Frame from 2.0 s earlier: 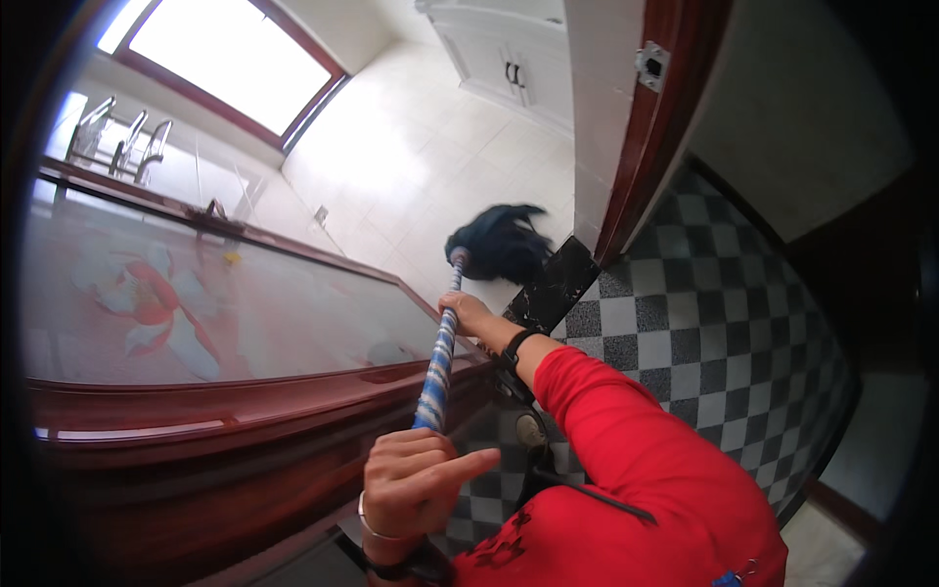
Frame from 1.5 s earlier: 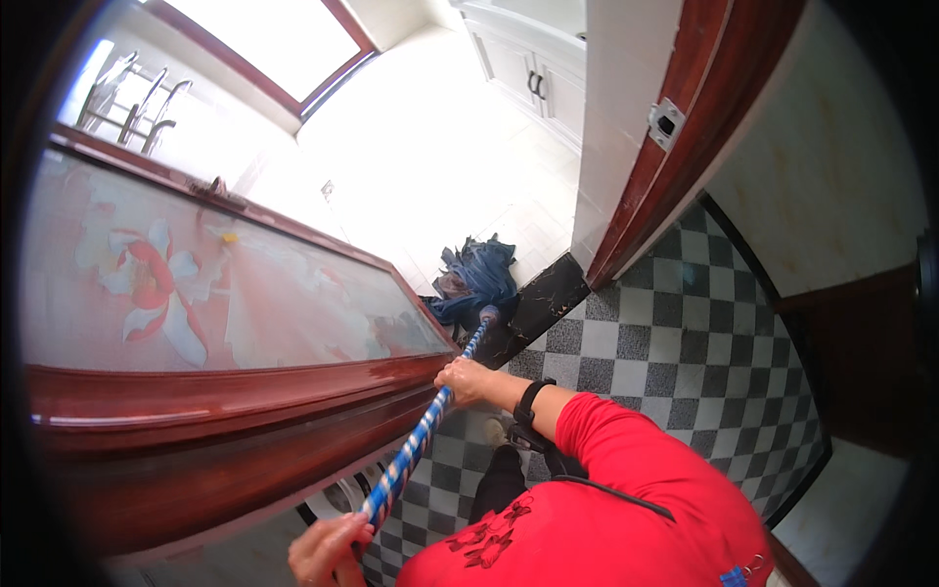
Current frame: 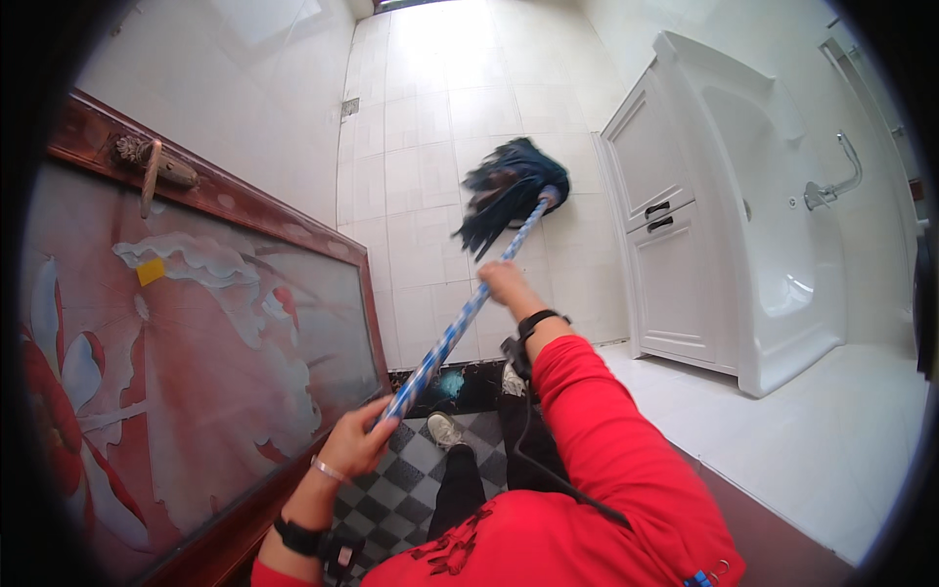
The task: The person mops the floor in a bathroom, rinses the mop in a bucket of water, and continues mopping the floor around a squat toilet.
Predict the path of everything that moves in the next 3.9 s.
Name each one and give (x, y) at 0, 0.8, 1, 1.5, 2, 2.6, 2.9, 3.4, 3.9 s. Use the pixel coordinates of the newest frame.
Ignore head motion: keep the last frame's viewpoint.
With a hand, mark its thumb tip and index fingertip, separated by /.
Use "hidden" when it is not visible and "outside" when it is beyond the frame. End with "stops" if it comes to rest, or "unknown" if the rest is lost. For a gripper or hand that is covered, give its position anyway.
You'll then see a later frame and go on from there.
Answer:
mop with blue-and-white striped handle: (491, 279) (476, 363) (448, 392) (429, 346) (442, 285) (449, 250) (486, 254) (496, 259) (573, 274)
left hand: (390, 437)/(393, 420) (361, 529)/(347, 502) outside/(329, 574) (390, 563)/(388, 560) (424, 433)/(427, 447) (454, 317)/(442, 312) (482, 323)/(475, 317) (464, 318)/(452, 306) (520, 375)/(515, 363)
right hand: (482, 295)/(476, 293) (462, 395)/(456, 382) (427, 449)/(415, 439) (425, 435)/(416, 433) (423, 387)/(408, 371) (622, 397)/(624, 391) (610, 401)/(610, 393) (551, 353)/(545, 335) (553, 300)/(551, 280)

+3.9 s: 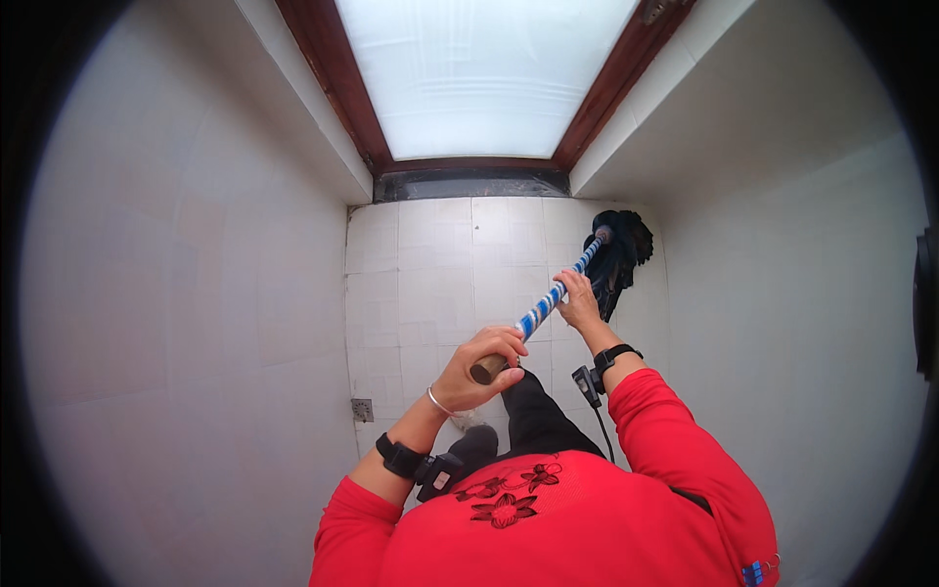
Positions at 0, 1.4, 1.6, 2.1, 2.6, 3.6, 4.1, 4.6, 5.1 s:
mop with blue-and-white striped handle: (575, 273) (367, 400) (398, 395) (435, 308) (437, 270) (508, 339) (463, 291) (367, 357) (415, 334)
left hand: (522, 373)/(518, 361) outside outside (267, 533)/(274, 524) (163, 398)/(175, 389) (303, 330)/(327, 304) (200, 480)/(205, 452) (127, 530)/(127, 516) (170, 499)/(173, 492)
right hand: (556, 299)/(553, 279) (338, 454)/(335, 447) (377, 447)/(371, 443) (415, 355)/(411, 352) (408, 290)/(406, 283) (506, 341)/(514, 340) (436, 317)/(437, 314) (339, 397)/(337, 391) (383, 375)/(379, 369)

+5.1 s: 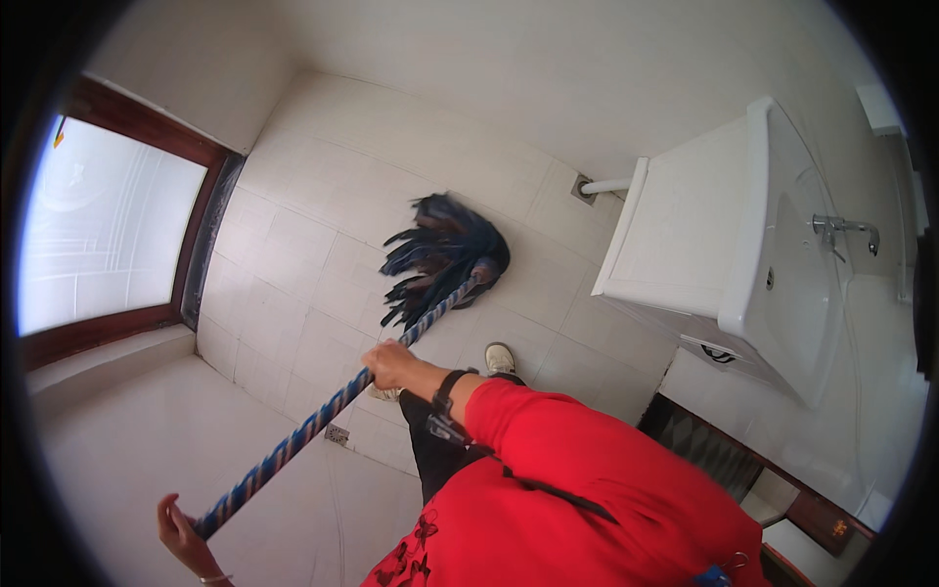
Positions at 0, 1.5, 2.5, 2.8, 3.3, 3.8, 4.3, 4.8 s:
mop with blue-and-white striped handle: (411, 336) (339, 286) (572, 235) (492, 253) (413, 279) (443, 232) (392, 246) (409, 349)
left hand: (170, 504)/(173, 496) (103, 513)/(97, 504) (414, 258)/(428, 244) (301, 256)/(306, 246) unknown
right hand: (379, 377)/(376, 371) (252, 373)/(253, 371) (574, 233)/(580, 230) (482, 256)/(495, 252) (403, 270)/(409, 273) (377, 244)/(374, 239) (359, 293)/(353, 290) (379, 397)/(378, 390)

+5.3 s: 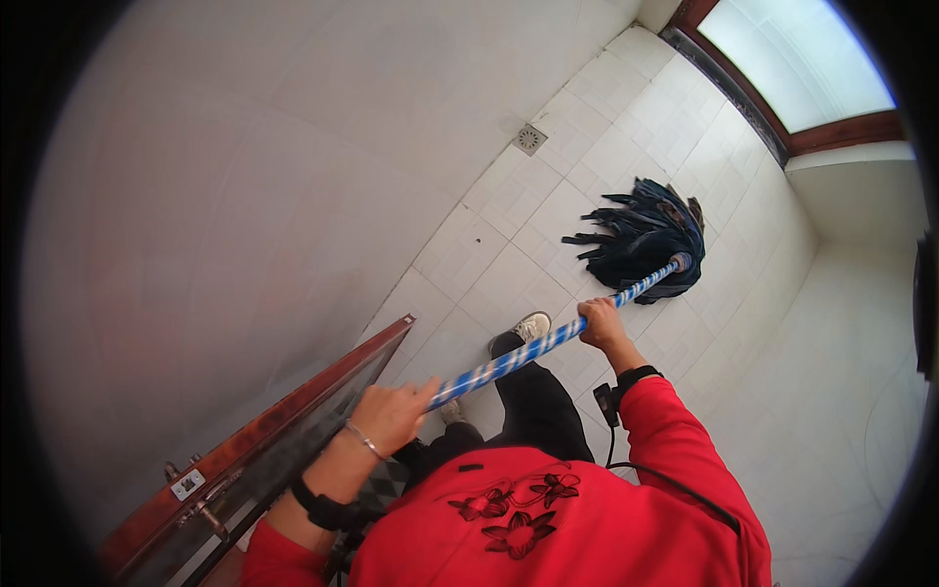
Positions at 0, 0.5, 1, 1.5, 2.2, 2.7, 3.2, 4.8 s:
mop with blue-and-white striped handle: (616, 301) (531, 241) (400, 321) (428, 379) (457, 267) (483, 323) (478, 347) (773, 375)
left hand: (422, 412)/(433, 384) (339, 333)/(370, 300) (162, 373)/(156, 403) (242, 547)/(256, 548) (182, 244)/(185, 283) (360, 183)/(336, 214) (321, 187)/(315, 202) (671, 411)/(693, 386)
right hand: (587, 325)/(586, 320) (521, 227)/(528, 234) (373, 345)/(369, 337) (408, 420)/(401, 418) (421, 275)/(428, 274) (483, 334)/(486, 327) (474, 367)/(483, 365) (753, 363)/(758, 375)

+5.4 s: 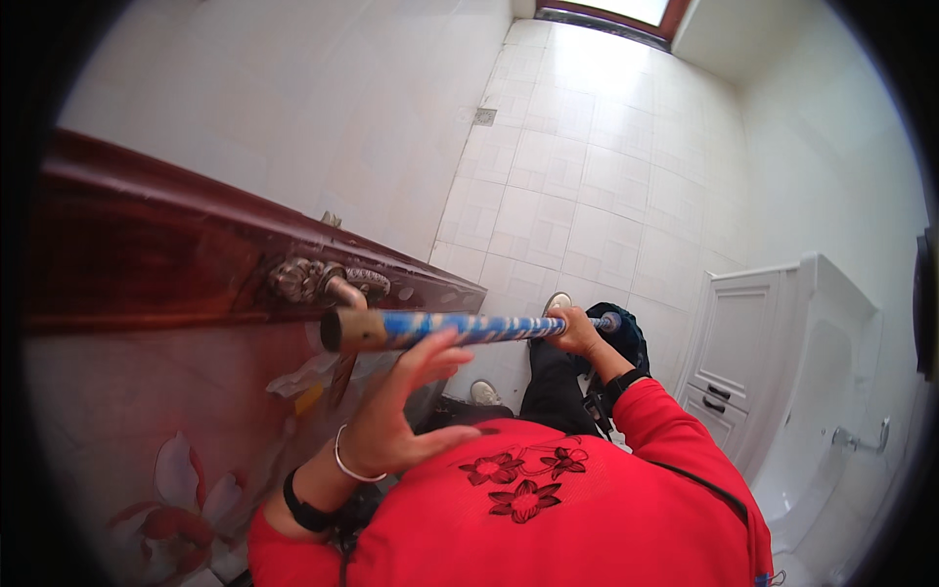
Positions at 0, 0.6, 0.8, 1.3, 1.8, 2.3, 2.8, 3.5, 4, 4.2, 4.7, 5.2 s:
mop with blue-and-white striped handle: (546, 327) (594, 326) (591, 275) (566, 339) (425, 576) outside outside outside outside outside outside outside
wooden door with pink lotus glass panel: (220, 433) (220, 433) (220, 433) (220, 433) (220, 433) (220, 433) (220, 433) (220, 433) (220, 433) (129, 453) (138, 350) (289, 546)
left hand: (482, 418)/(456, 326) (545, 452)/(502, 287) (519, 322)/(521, 256) (470, 527)/(459, 525) outside outside outside outside outside outside outside outside
right hand: (547, 330)/(553, 324) (597, 318)/(607, 315) (570, 297)/(580, 299) (549, 328)/(556, 326) (432, 510)/(429, 507) (452, 584)/(453, 577) outside outside outside outside outside outside

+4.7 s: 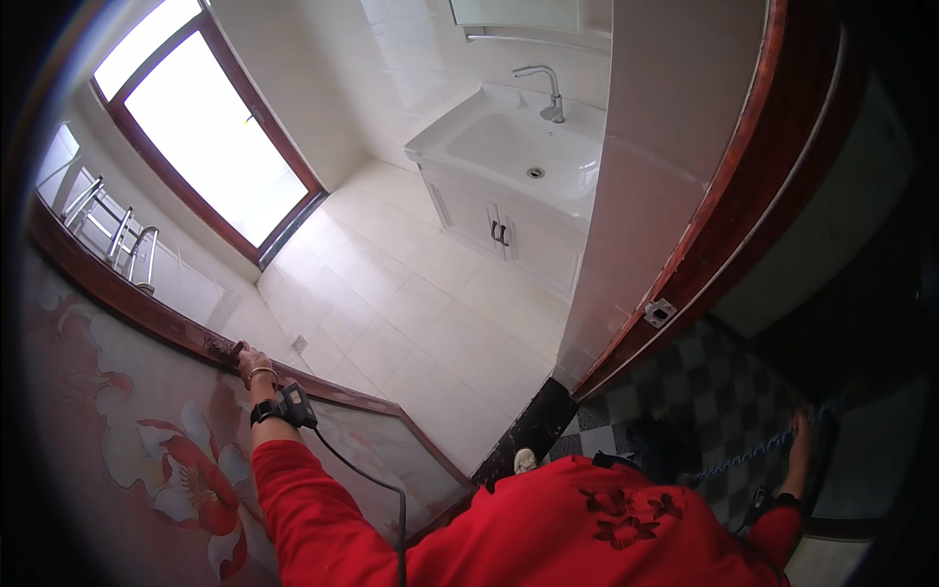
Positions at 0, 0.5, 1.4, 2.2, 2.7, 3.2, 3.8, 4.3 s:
mop with blue-and-white striped handle: (745, 458) (802, 459) hidden hidden outside outside outside outside
wooden door with pink lotus glass panel: (176, 455) (229, 418) (64, 306) (64, 309) (241, 362) (350, 442) (294, 432) (463, 468)
left hand: (252, 350)/(252, 355) (370, 320)/(362, 319) (505, 365)/(490, 372) (512, 373)/(491, 366) (510, 321)/(489, 335) (597, 424)/(586, 414) (651, 505)/(637, 490) (673, 518)/(673, 503)
right hand: (803, 408)/(798, 419) (843, 417)/(840, 425) (855, 457)/(864, 442) unknown

